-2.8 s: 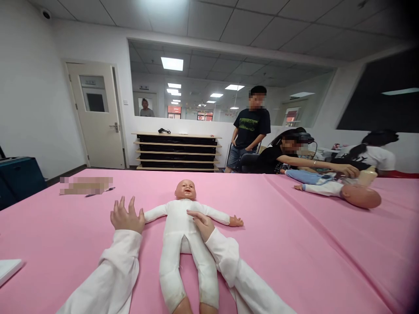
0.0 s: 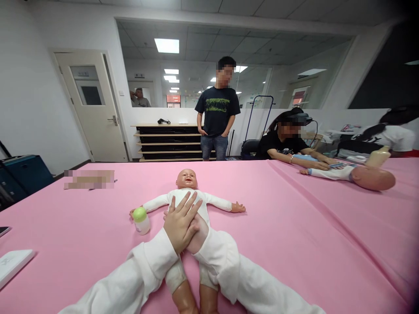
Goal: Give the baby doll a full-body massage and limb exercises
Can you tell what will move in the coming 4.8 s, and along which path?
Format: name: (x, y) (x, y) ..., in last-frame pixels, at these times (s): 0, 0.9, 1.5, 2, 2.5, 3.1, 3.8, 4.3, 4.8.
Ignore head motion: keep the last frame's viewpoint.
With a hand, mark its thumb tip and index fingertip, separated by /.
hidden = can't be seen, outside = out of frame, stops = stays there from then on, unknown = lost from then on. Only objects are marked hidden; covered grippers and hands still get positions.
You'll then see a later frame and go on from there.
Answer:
left hand: (202, 226)/(203, 201) (182, 212)/(185, 203) (184, 210)/(189, 208) (182, 207)/(184, 198) (167, 205)/(173, 205) (183, 216)/(190, 208) (176, 204)/(177, 199) (187, 200)/(191, 194) (178, 196)/(178, 190)
right hand: (184, 206)/(181, 191) (196, 215)/(191, 205) (192, 208)/(189, 205) (192, 207)/(189, 200) (198, 205)/(197, 200) (192, 218)/(185, 208) (199, 207)/(198, 199) (189, 201)/(186, 195) (199, 197)/(201, 193)

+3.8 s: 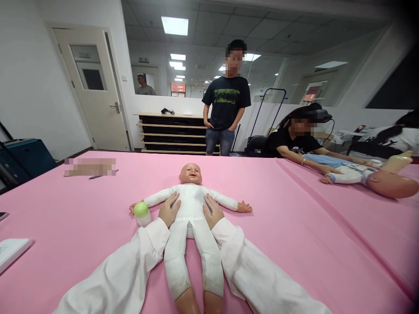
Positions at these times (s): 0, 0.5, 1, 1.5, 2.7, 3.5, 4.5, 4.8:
left hand: (180, 200)/(180, 194) (191, 197)/(196, 191) (181, 191)/(181, 185) (182, 194)/(186, 190) (173, 191)/(175, 187) (183, 195)/(186, 188) (166, 193)/(164, 187) (172, 191)/(171, 179)
right hand: (204, 205)/(202, 196) (194, 198)/(190, 191) (204, 194)/(205, 189) (204, 197)/(197, 194) (211, 194)/(209, 190) (199, 199)/(200, 193) (217, 196)/(226, 193) (211, 196)/(211, 186)

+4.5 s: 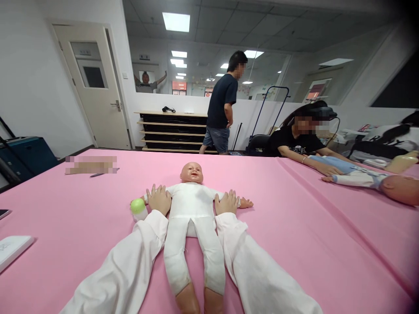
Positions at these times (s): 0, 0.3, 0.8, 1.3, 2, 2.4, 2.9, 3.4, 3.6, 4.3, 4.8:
left hand: (167, 192)/(165, 186) (172, 190)/(172, 178) (175, 192)/(176, 185) (164, 191)/(164, 187) (164, 191)/(164, 190) (165, 190)/(165, 189) (166, 191)/(163, 182) (192, 220)/(199, 206) (188, 215)/(194, 206) (170, 204)/(172, 190) (187, 224)/(197, 214)
right hand: (218, 196)/(227, 193) (212, 195)/(212, 185) (210, 196)/(214, 190) (221, 195)/(228, 192) (182, 215)/(174, 202) (199, 212)/(194, 201) (215, 214)/(213, 198) (202, 225)/(195, 208) (205, 223)/(198, 208) (216, 215)/(216, 199) unknown

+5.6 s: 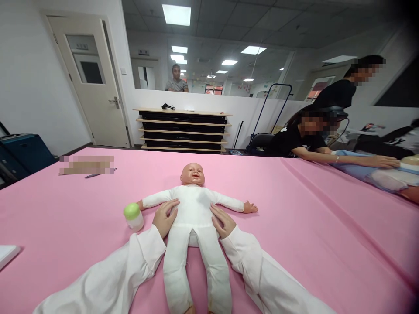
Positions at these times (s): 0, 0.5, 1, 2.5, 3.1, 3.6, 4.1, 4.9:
left hand: (177, 208)/(180, 203) (191, 206)/(200, 198) (182, 196)/(184, 187) (162, 194)/(161, 193) (163, 195)/(161, 193) (162, 195)/(161, 192) (184, 211)/(188, 195) (182, 307)/(197, 280)
right hand: (212, 217)/(208, 208) (198, 206)/(192, 198) (206, 202)/(205, 191) (204, 266)/(195, 234) (219, 268)/(201, 265) (202, 274)/(190, 257) (207, 293)/(195, 284) (208, 286)/(198, 286)

